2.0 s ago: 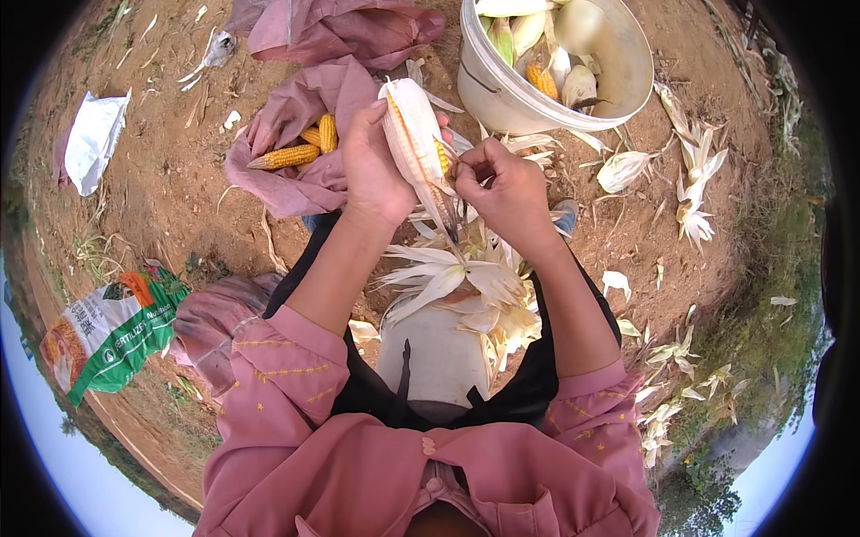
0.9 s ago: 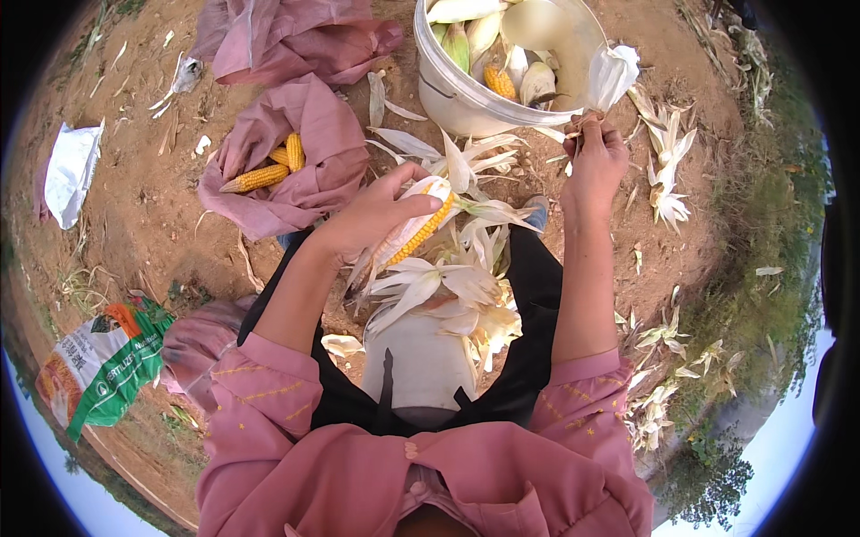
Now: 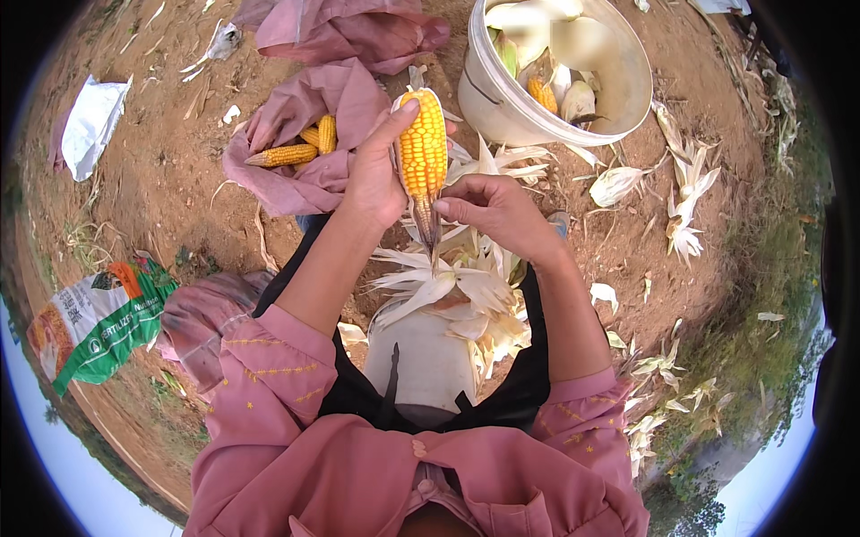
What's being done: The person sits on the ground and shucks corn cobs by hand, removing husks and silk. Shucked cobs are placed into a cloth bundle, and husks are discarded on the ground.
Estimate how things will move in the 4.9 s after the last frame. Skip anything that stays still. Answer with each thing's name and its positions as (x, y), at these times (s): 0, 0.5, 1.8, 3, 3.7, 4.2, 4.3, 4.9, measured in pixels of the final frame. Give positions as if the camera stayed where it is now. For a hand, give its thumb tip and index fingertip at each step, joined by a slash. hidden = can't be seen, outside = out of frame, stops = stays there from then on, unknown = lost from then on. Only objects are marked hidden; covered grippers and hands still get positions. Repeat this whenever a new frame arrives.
large yellow corn cob: (422, 150) (423, 149) (432, 189) (435, 185) (412, 147) (410, 142) (408, 143) (398, 140)
long white corn husk leaf: hidden (450, 139) (528, 128) hidden hidden hidden hidden hidden
left hand: (404, 103)/(427, 106) (396, 103)/(425, 101) (456, 158)/(464, 152) (455, 143)/(466, 162) (405, 110)/(417, 113) (422, 120)/(391, 112) (422, 121)/(388, 114) (408, 116)/(378, 108)
right hand: (441, 208)/(441, 207) (464, 190)/(471, 190) (579, 133)/(578, 137) (487, 168)/(486, 168) (446, 207)/(454, 212) (442, 208)/(457, 210) (444, 210)/(455, 208) (504, 212)/(514, 210)

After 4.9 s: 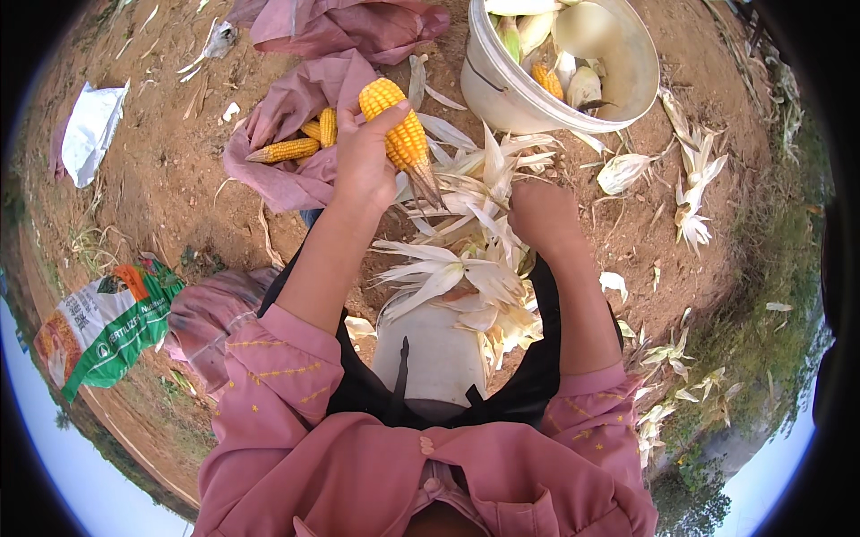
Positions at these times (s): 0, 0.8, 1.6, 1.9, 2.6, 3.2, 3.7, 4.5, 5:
large yellow corn cob: (399, 132) (404, 131) (409, 133) (413, 136) (406, 135) (410, 138) (411, 139) (423, 145) (421, 146)
left hand: (409, 106)/(378, 99) (401, 102)/(387, 94) (389, 94)/(410, 95) (395, 94)/(415, 97) (384, 89)/(405, 96) (390, 92)/(410, 98) (390, 93)/(413, 99) (413, 100)/(432, 103) (413, 102)/(421, 101)
right hand: (511, 201)/(520, 199) (461, 193)/(469, 195) (448, 183)/(446, 194) (444, 194)/(449, 210) (445, 201)/(445, 207) (442, 208)/(448, 214) (465, 192)/(472, 193) (460, 171)/(461, 131) (449, 178)/(461, 186)

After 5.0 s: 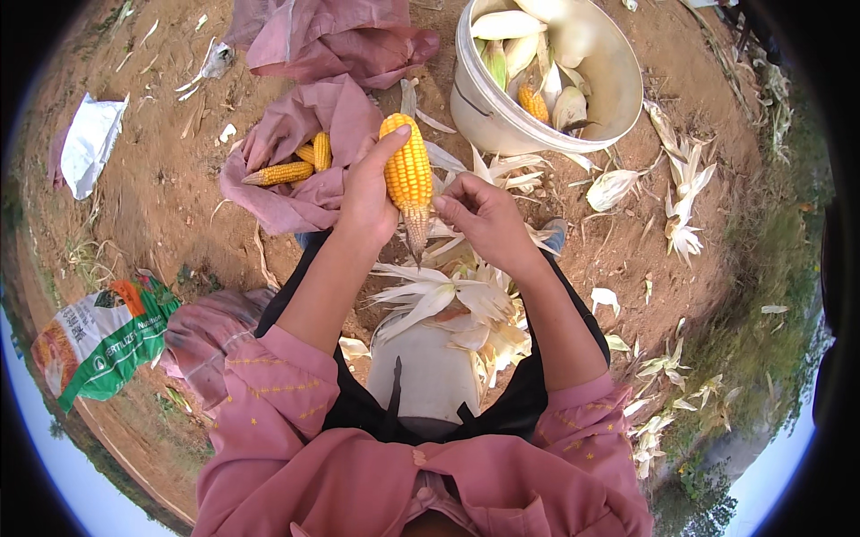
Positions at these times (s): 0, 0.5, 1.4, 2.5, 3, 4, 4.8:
large yellow corn cob: (408, 172) (401, 168) (406, 169) (428, 206) (448, 219) (440, 207) (413, 174)
thin corn husk strip: hidden hidden hidden (504, 149) (539, 151) (480, 175) hidden
left hand: (401, 130)/(408, 128) (384, 123)/(406, 127) (385, 123)/(405, 125) (459, 177)/(453, 169) (469, 231)/(473, 193) (462, 217)/(451, 176) (405, 139)/(414, 129)
right hand: (436, 203)/(448, 210) (468, 205)/(478, 181) (447, 206)/(453, 207) (546, 139)/(536, 142) (549, 142)/(537, 145) (482, 186)/(488, 183) (443, 197)/(447, 193)

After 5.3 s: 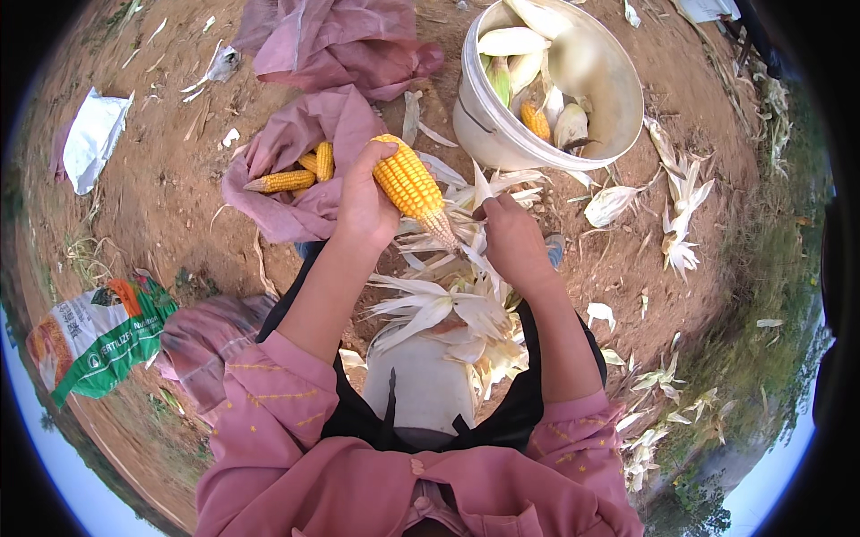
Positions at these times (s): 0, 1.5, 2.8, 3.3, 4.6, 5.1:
large yellow corn cob: (408, 184) (395, 179) (477, 178) (475, 186) (463, 190) (487, 178)
left hand: (390, 146)/(400, 144) (364, 135)/(395, 134) (412, 141)/(440, 139) (413, 139)/(426, 127) (424, 153)/(435, 157) (465, 239)/(466, 249)
right hand: (489, 222)/(484, 210) (436, 239)/(439, 263) (502, 169)/(461, 185) (508, 169)/(459, 186) (486, 174)/(451, 198) (519, 164)/(474, 187)

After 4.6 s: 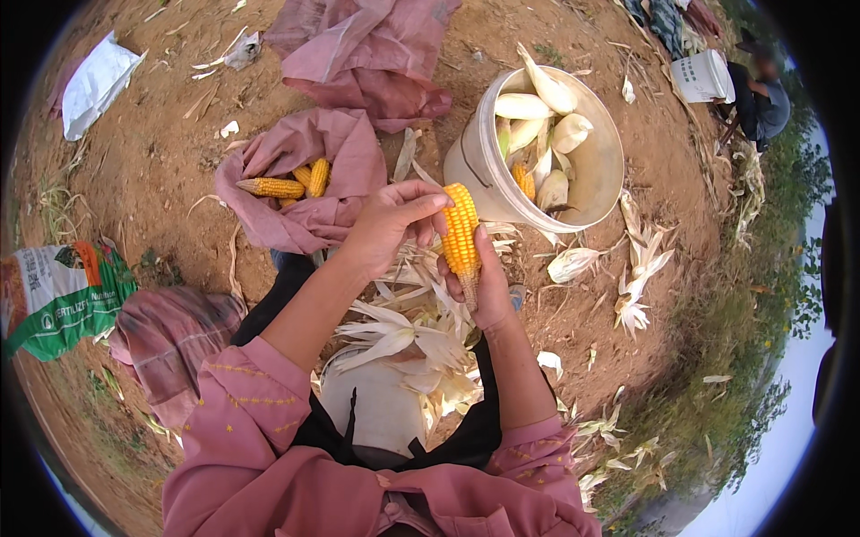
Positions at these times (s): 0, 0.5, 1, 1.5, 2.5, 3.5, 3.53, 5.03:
large yellow corn cob: (460, 235) (479, 228) (478, 225) (439, 219) (299, 164) stops
small yellow corn cob: (523, 181) (523, 181) (523, 181) (523, 181) (523, 181) (533, 174) (537, 171) (423, 208)
left hand: (440, 197)/(446, 202) (463, 279)/(459, 287) (443, 237)/(440, 213) (442, 210)/(444, 202) (427, 215)/(424, 193) (443, 223)/(440, 210) (446, 223)/(443, 210) (423, 184)/(417, 178)
right hand: (485, 225)/(448, 240) (513, 221)/(470, 233) (502, 220)/(470, 227) (432, 251)/(463, 210) (475, 207)/(476, 196) (533, 171)/(554, 166) (543, 170)/(555, 168) (459, 235)/(459, 227)

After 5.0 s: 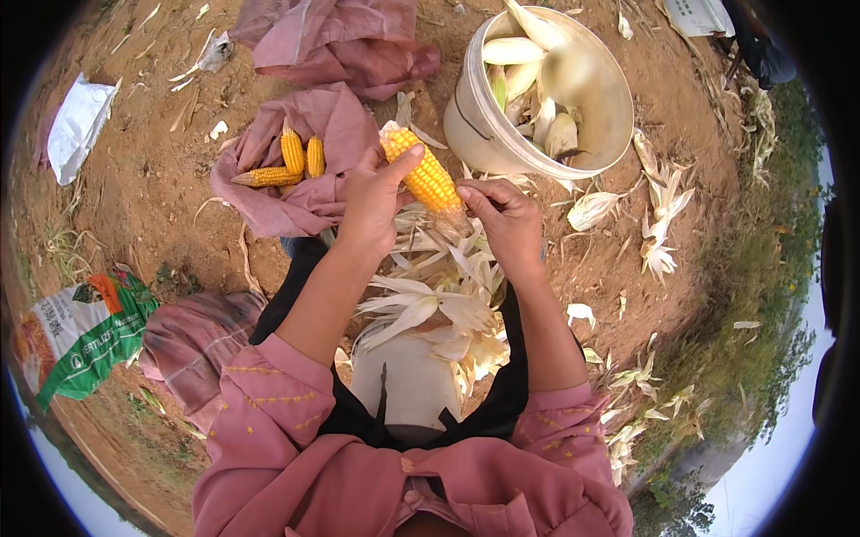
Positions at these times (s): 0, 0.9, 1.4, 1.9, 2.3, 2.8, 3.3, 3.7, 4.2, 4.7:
left hand: (415, 146)/(409, 141) (400, 140)/(397, 135) (416, 149)/(406, 141) (431, 159)/(418, 150) (424, 153)/(412, 146) (434, 162)/(414, 152) (419, 151)/(414, 144) (422, 155)/(419, 150) (405, 151)/(412, 146) (419, 150)/(413, 148)
right hand: (464, 194)/(463, 187) (462, 204)/(459, 211) (453, 200)/(459, 176) (464, 190)/(468, 186) (466, 190)/(478, 176) (452, 199)/(462, 193) (481, 189)/(487, 188) (456, 199)/(459, 198) (473, 193)/(470, 184) (463, 206)/(466, 204)

